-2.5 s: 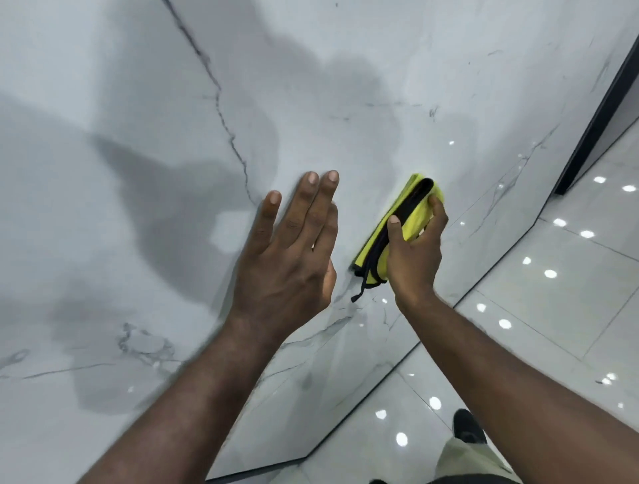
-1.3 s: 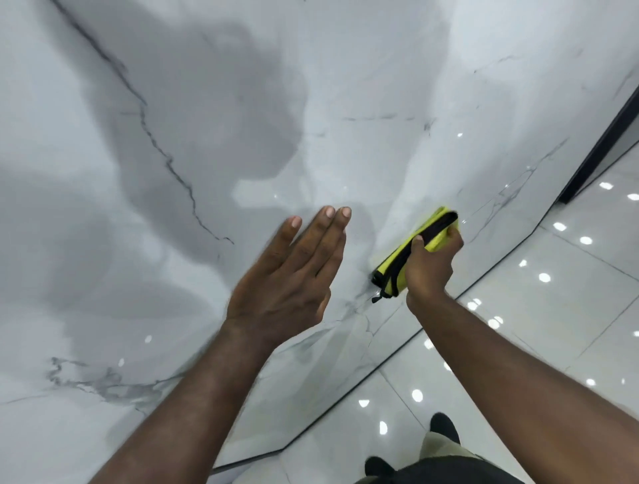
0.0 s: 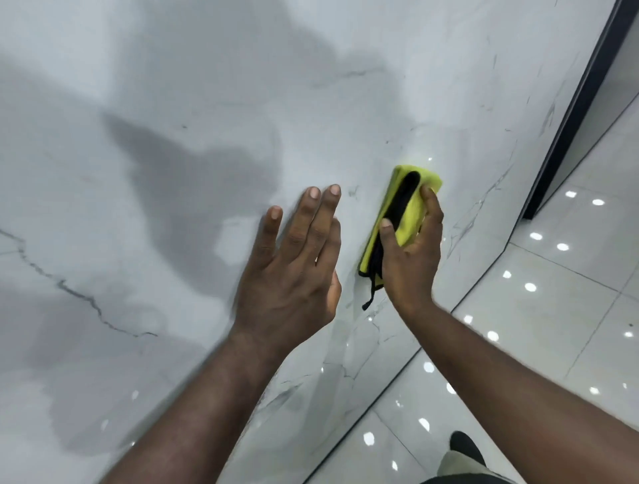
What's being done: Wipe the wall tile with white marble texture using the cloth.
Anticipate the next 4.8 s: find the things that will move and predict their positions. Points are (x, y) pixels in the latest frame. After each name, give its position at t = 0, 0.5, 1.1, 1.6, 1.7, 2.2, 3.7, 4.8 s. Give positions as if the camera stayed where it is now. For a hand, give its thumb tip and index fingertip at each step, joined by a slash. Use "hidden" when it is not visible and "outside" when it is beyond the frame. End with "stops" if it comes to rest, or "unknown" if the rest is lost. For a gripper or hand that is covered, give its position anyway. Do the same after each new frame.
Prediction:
yellow cloth with black trim: (399, 223) (402, 285) (407, 260) (433, 190) (406, 173) (445, 157) (450, 213) (466, 122)
left hand: (322, 257)/(328, 212) (338, 262)/(348, 235) (340, 262)/(348, 237) (330, 243)/(327, 185) (325, 237)/(324, 181) (356, 214)/(356, 163) (387, 208)/(409, 163) (371, 186)/(373, 140)
right hand: (390, 227)/(425, 196) (406, 276)/(427, 268) (407, 252)/(434, 241) (418, 181)/(452, 145) (392, 192)/(422, 144) (437, 150)/(471, 122) (452, 201)/(476, 193) (453, 119)/(489, 76)

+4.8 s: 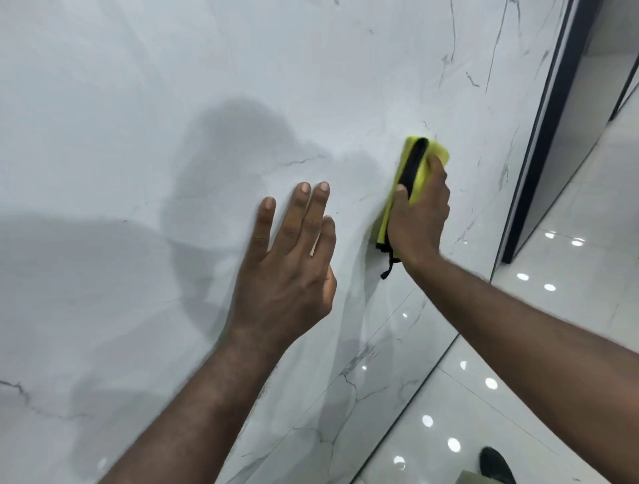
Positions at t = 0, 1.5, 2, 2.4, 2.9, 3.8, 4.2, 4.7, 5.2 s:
yellow cloth with black trim: (410, 192) (434, 271) (434, 258) (442, 211) (446, 139) (461, 217) (454, 246) (460, 231) (483, 152)
left hand: (321, 253)/(321, 212) (379, 232)/(395, 200) (383, 232)/(393, 203) (388, 218)/(391, 176) (383, 200)/(381, 166) (424, 189)/(444, 149) (417, 196)/(438, 154) (415, 194)/(435, 154) (423, 186)/(440, 142)
right hand: (399, 190)/(426, 155) (439, 258)/(451, 258) (440, 250)/(454, 248) (440, 201)/(460, 184) (438, 145)/(461, 107) (462, 210)/(479, 206) (455, 240)/(469, 237) (462, 225)/(477, 221) (477, 145)/(498, 122)

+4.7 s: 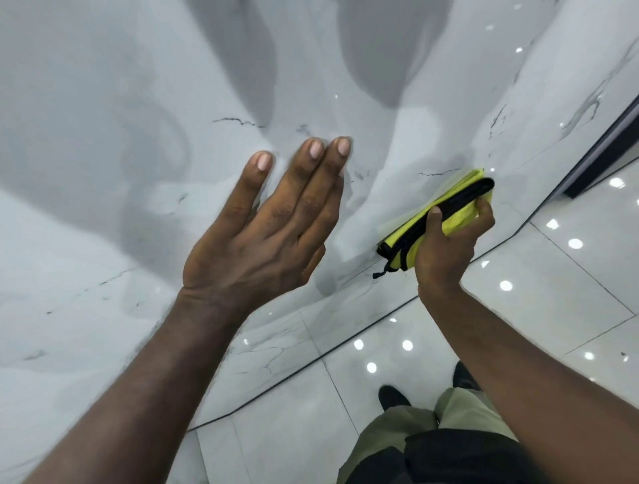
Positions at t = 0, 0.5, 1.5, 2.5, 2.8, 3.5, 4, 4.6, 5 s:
yellow cloth with black trim: (437, 219) (479, 125) (522, 44) (493, 182) (498, 181) (569, 66) outside (549, 149) (554, 147)
left hand: (299, 210)/(328, 151) (290, 219)/(314, 144) (378, 119)/(407, 11) (401, 147)/(442, 82) (407, 141)/(448, 80) (339, 122)/(390, 13) (413, 78)/outside (528, 69)/outside (523, 68)/(561, 10)
right hand: (440, 214)/(474, 206) (471, 107)/(551, 46) (513, 55)/outside (493, 178)/(529, 172) (502, 171)/(538, 159) (565, 28)/outside outside (565, 127)/(605, 118) (566, 142)/(593, 137)

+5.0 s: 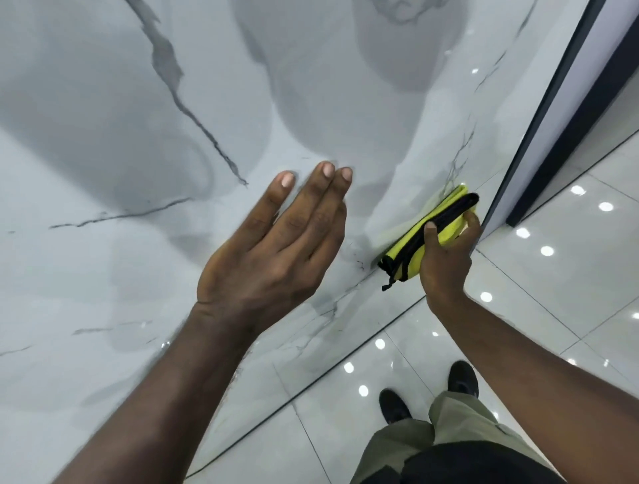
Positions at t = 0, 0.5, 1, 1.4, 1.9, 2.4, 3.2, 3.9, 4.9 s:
yellow cloth with black trim: (428, 231) (437, 215) (467, 96) (447, 22) (515, 68) (520, 121) (493, 184) (520, 151) outside
left hand: (320, 222)/(329, 187) (318, 226)/(329, 190) (271, 196)/(257, 110) (266, 188)/(235, 72) (359, 138)/(373, 25) (428, 134)/(466, 62) (431, 150)/(477, 89) (437, 149)/(470, 86) (469, 14)/outside
right hand: (434, 229)/(461, 220) (443, 210)/(475, 199) (471, 73)/(555, 16) (427, 36)/outside (507, 47)/outside (518, 108)/(573, 81) (494, 179)/(524, 170) (527, 122)/(570, 105) outside

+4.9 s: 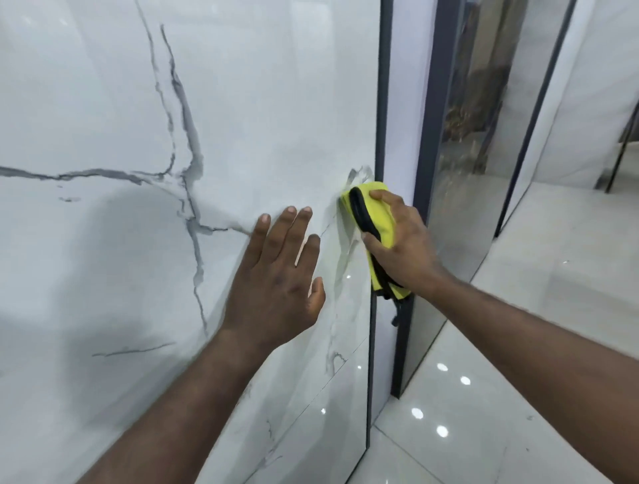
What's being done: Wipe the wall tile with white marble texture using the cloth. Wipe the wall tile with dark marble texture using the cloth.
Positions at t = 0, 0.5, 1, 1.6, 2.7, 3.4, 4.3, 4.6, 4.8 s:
yellow cloth with black trim: (376, 236) outside outside (570, 25) outside (503, 0) (499, 19) (499, 19) (510, 8)
left hand: (316, 267)/(309, 229) (516, 179)/(511, 136) (612, 101)/(608, 61) (523, 37)/(520, 1) (456, 42)/(455, 9) outside (481, 17)/outside stops
right hand: (373, 228)/(384, 187) (611, 166)/outside outside (551, 35)/outside (484, 5)/outside (497, 3)/outside (492, 25)/outside (496, 19)/outside (498, 11)/outside

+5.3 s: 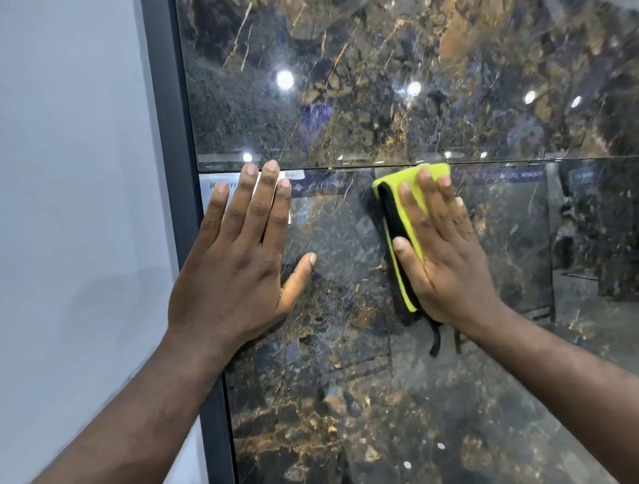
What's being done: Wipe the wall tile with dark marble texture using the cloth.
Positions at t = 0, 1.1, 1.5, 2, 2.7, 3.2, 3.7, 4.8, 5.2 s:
yellow cloth with black trim: (418, 233) (466, 218) (500, 202) (497, 211) (504, 212) (548, 192) (552, 207) (609, 199) outside
left hand: (306, 250)/(272, 177) (320, 249)/(290, 187) (380, 222)/(355, 161) (413, 214)/(394, 151) (421, 227)/(404, 157) (428, 218)/(398, 159) (496, 201)/(490, 149) (507, 212)/(487, 156) (576, 191)/(555, 143)
right hand: (400, 237)/(411, 184) (445, 215)/(466, 166) (466, 208)/(489, 158) (476, 224)/(486, 173) (493, 213)/(509, 165) (521, 187)/(550, 144) (541, 216)/(549, 174) (587, 206)/(607, 164) (621, 181)/outside

